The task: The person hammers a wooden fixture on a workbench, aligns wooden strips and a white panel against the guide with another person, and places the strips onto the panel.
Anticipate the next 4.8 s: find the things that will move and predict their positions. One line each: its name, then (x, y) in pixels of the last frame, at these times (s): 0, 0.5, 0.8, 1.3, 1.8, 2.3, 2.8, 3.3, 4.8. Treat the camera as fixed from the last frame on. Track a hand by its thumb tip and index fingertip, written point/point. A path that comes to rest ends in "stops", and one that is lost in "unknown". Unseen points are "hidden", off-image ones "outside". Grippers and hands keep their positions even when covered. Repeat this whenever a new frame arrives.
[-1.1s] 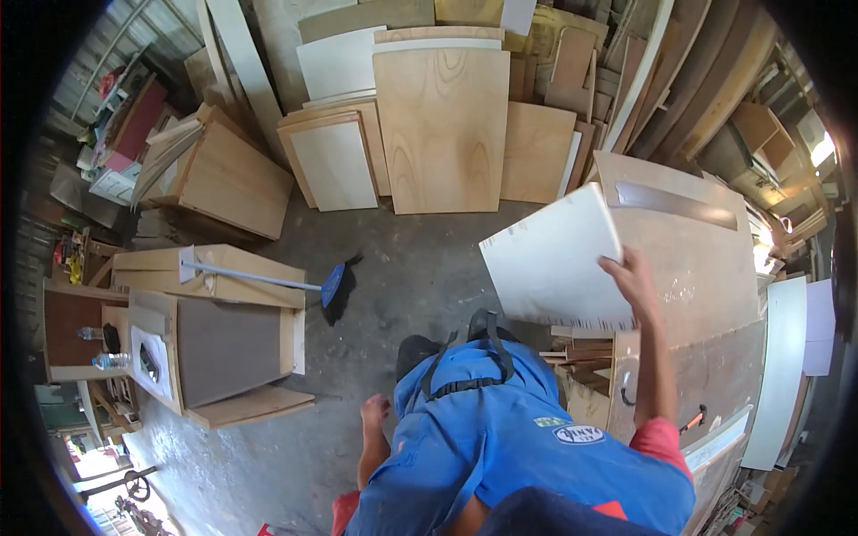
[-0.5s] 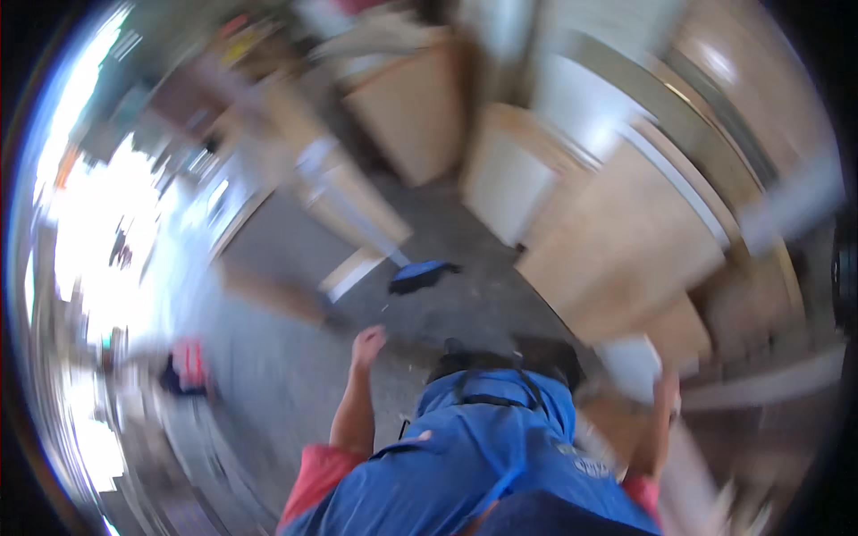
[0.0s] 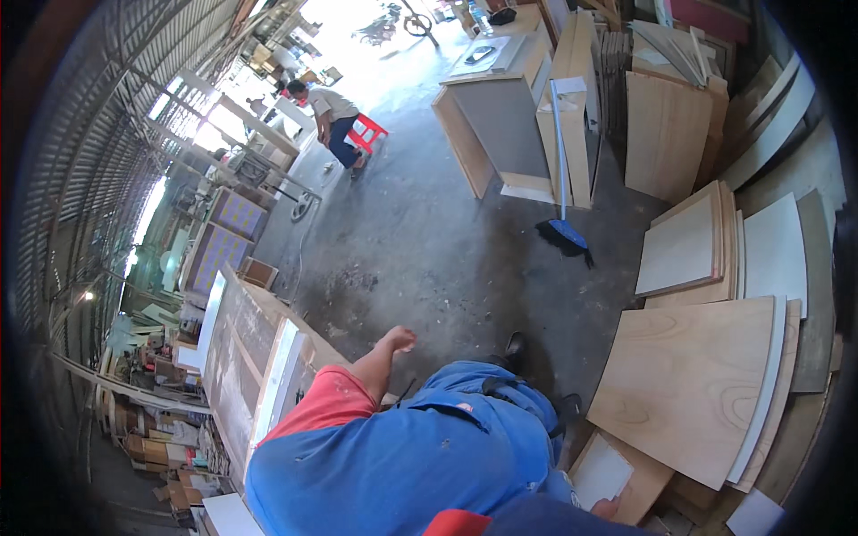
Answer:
bunch of long wooden strips: (247, 355) (247, 355) (247, 355) (247, 355) (247, 355) (247, 355) (247, 355) (245, 338) (204, 299)
left hand: (418, 336)/(418, 340) (422, 353)/(426, 351) (430, 346)/(436, 341) (390, 336)/(394, 333) (372, 299)/(375, 299) (287, 331)/(282, 334) (275, 390)/(264, 399) (276, 362)/(276, 371) (214, 281)/(216, 284)
right hand: (611, 497)/(616, 494) (618, 478)/(618, 482) (613, 420)/(613, 425) (538, 321)/(535, 330) (485, 254)/(490, 258) (388, 202)/(393, 204) (374, 242)/(377, 242) (338, 247)/(340, 247) (304, 233)/(308, 233)

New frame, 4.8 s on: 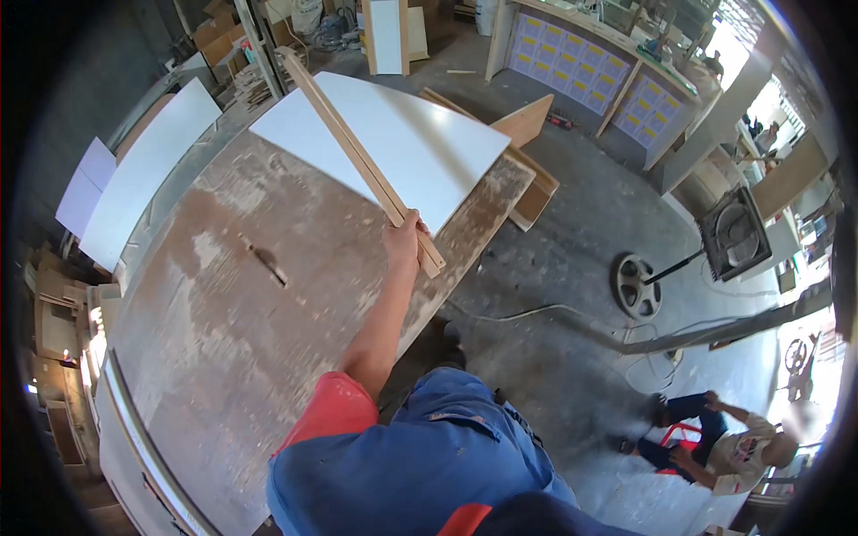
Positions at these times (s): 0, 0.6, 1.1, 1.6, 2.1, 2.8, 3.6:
bunch of long wooden strips: (359, 158) (403, 131) (403, 131) (403, 131) (394, 159) (393, 172) (393, 172)
large white panel: (391, 141) (391, 141) (388, 140) (391, 151) (396, 174) stops
left hand: (417, 209)/(413, 212) (432, 228)/(402, 215) (417, 229)/(392, 231) (387, 256)/(372, 268) (439, 255)/(427, 235) (458, 233)/(441, 215) (453, 248)/(442, 231)
right hand: (519, 451)/(517, 455) (554, 267)/(554, 269) (482, 137)/(486, 131) (483, 169)/(486, 168) (472, 239)/(465, 222) (505, 201)/(509, 186) (574, 373)/(570, 375)

